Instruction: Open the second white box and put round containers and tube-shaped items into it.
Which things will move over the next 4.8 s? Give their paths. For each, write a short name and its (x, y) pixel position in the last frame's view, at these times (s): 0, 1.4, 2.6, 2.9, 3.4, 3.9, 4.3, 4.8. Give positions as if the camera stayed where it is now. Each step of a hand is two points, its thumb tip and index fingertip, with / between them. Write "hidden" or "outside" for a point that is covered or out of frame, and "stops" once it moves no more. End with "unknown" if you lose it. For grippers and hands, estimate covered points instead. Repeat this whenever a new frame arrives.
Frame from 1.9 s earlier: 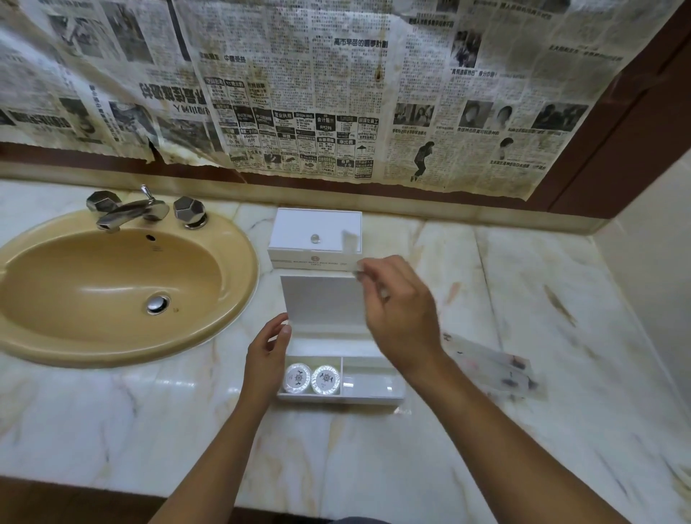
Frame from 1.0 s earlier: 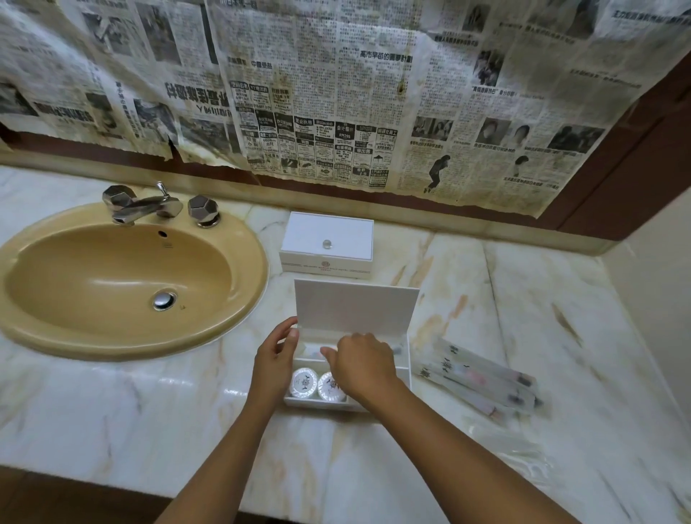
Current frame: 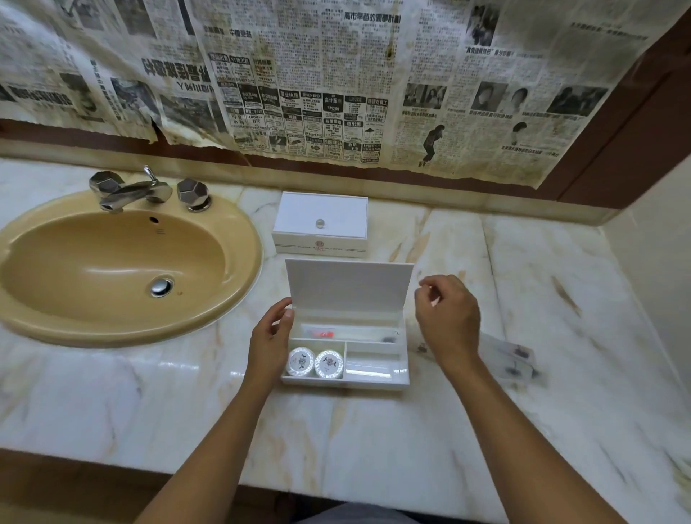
wrapped toothbrush kit: hidden (354, 291) (344, 327) (347, 326) (347, 326) (347, 326) (347, 326) hidden
wrapped toothbrush kit: (460, 368) (460, 368) (460, 368) (460, 368) (474, 372) (448, 321) (393, 293) (346, 327)
right hand: (428, 287)/(421, 283) (352, 284)/(343, 278) (333, 318)/(339, 316) (408, 310)/(401, 313) (432, 342)/(421, 331) (431, 303)/(425, 296) (382, 270)/(373, 261) (327, 333)/(314, 330)

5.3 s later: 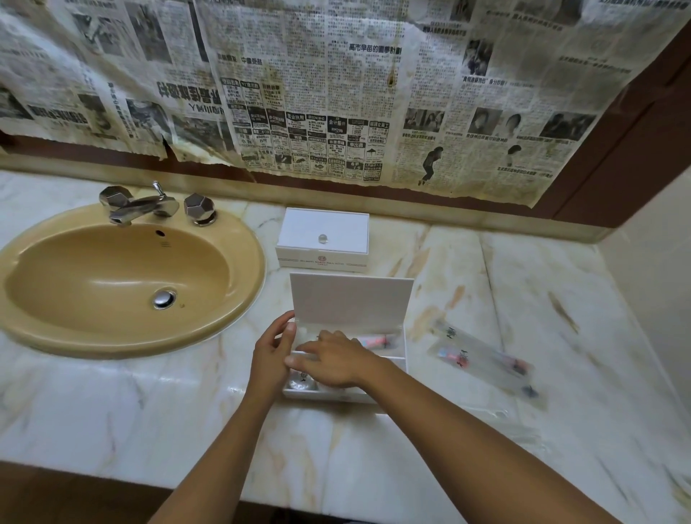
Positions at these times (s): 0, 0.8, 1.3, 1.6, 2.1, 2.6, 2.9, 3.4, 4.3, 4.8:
wrapped toothbrush kit: (484, 350) (484, 350) (484, 350) (491, 355) (474, 356) (452, 335) (434, 282) (344, 323) (350, 339) (350, 346)
right hand: (288, 355)/(295, 354) (295, 358)/(309, 345) (430, 316)/(437, 288) (452, 358)/(446, 327) (435, 345)/(429, 325) (444, 323)/(436, 314) (439, 273)/(438, 263) (330, 322)/(329, 320) (337, 334)/(328, 326) (313, 342)/(323, 345)

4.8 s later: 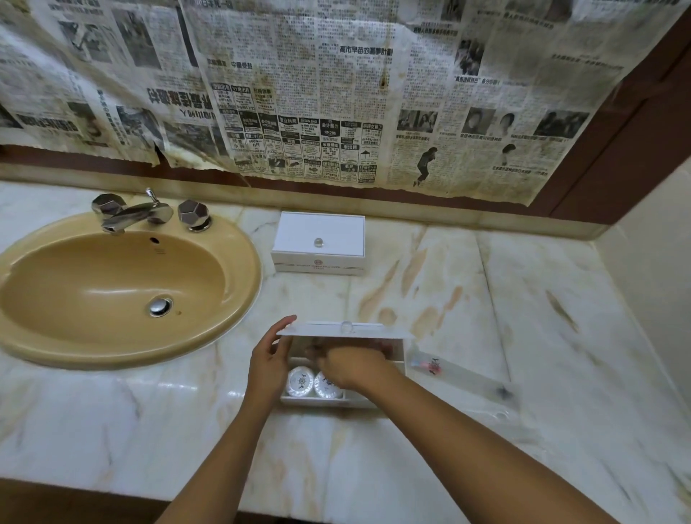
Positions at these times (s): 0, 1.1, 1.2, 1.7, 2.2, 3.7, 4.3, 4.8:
wrapped toothbrush kit: (463, 378) (463, 378) (463, 376) (443, 322) (360, 351) (344, 349) stops
small clear plastic packet: hidden hidden hidden hidden hidden (488, 420) (480, 421) (473, 421)
right hand: (310, 348)/(321, 350) (428, 358)/(427, 334) (435, 367)/(427, 348) (420, 309)/(418, 306) (335, 341)/(328, 342) (315, 363)/(322, 349) (453, 405)/(469, 386) (438, 407)/(446, 378)

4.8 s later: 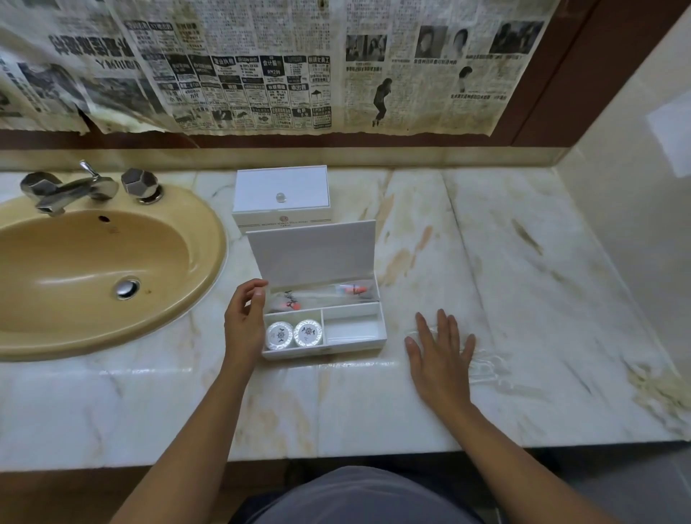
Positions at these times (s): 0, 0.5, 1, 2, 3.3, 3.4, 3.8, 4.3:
small clear plastic packet: (448, 346) (412, 326) (410, 315) (410, 315) (403, 315) (403, 314) (404, 291) (347, 318)
small clear plastic packet: (486, 373) (448, 341) (404, 346) stops
right hand: (415, 339)/(421, 313) (388, 319)/(392, 290) (458, 326)/(478, 306) (409, 312)/(405, 296) (410, 304)/(395, 297) (411, 304)/(397, 302) (418, 279)/(409, 277) (366, 306)/(348, 309)

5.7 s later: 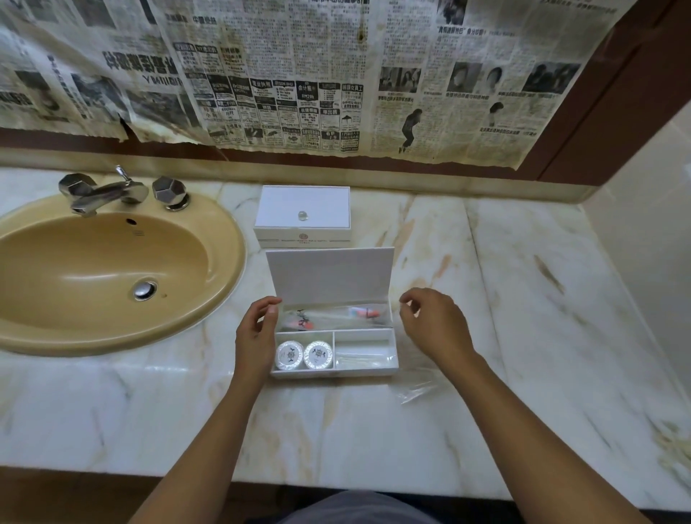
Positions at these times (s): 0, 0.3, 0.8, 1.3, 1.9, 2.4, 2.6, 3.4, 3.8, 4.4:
small clear plastic packet: hidden (415, 345) (415, 347) (416, 340) (415, 325) (356, 348) (356, 350) (363, 353) stops
small clear plastic packet: hidden hidden hidden hidden hidden (430, 348) (430, 348) (420, 347) (415, 346) (402, 309)
right hand: (407, 302)/(402, 298) (421, 339)/(406, 324) (418, 345)/(414, 343) (428, 336)/(418, 347) (423, 311)/(413, 313) (374, 345)/(360, 346) (367, 348)/(357, 349) (412, 318)/(403, 305) (425, 337)/(407, 328) (395, 293)/(391, 292)

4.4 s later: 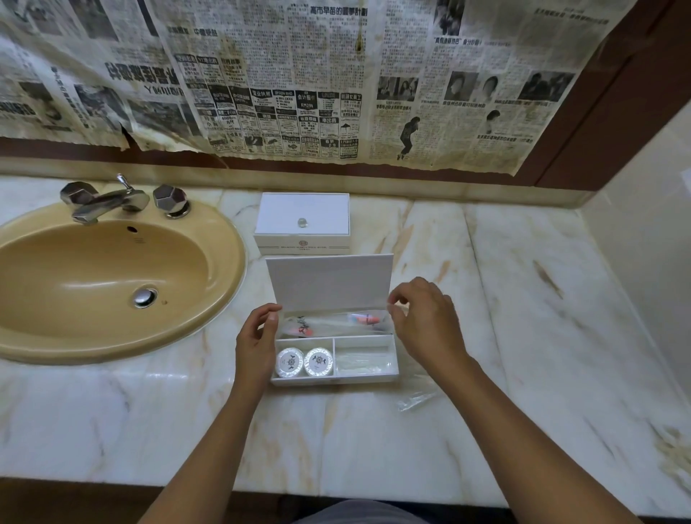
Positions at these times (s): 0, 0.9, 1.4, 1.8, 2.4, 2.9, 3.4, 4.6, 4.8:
small clear plastic packet: (402, 316) (357, 359) (363, 360) (363, 360) (363, 360) hidden hidden hidden hidden
small clear plastic packet: hidden (443, 369) (431, 368) (421, 367) (392, 327) (356, 356) (356, 359) (363, 359) (363, 359)
small clear plastic packet: hidden hidden hidden hidden hidden (453, 380) (453, 380) (426, 379) (426, 374)
right hand: (395, 300)/(391, 299) (354, 354)/(348, 360) (419, 335)/(409, 325) (434, 359)/(418, 358) (389, 308)/(384, 309) (368, 363)/(356, 364) (364, 362)/(351, 364) (429, 358)/(415, 362) (420, 359)/(420, 362)

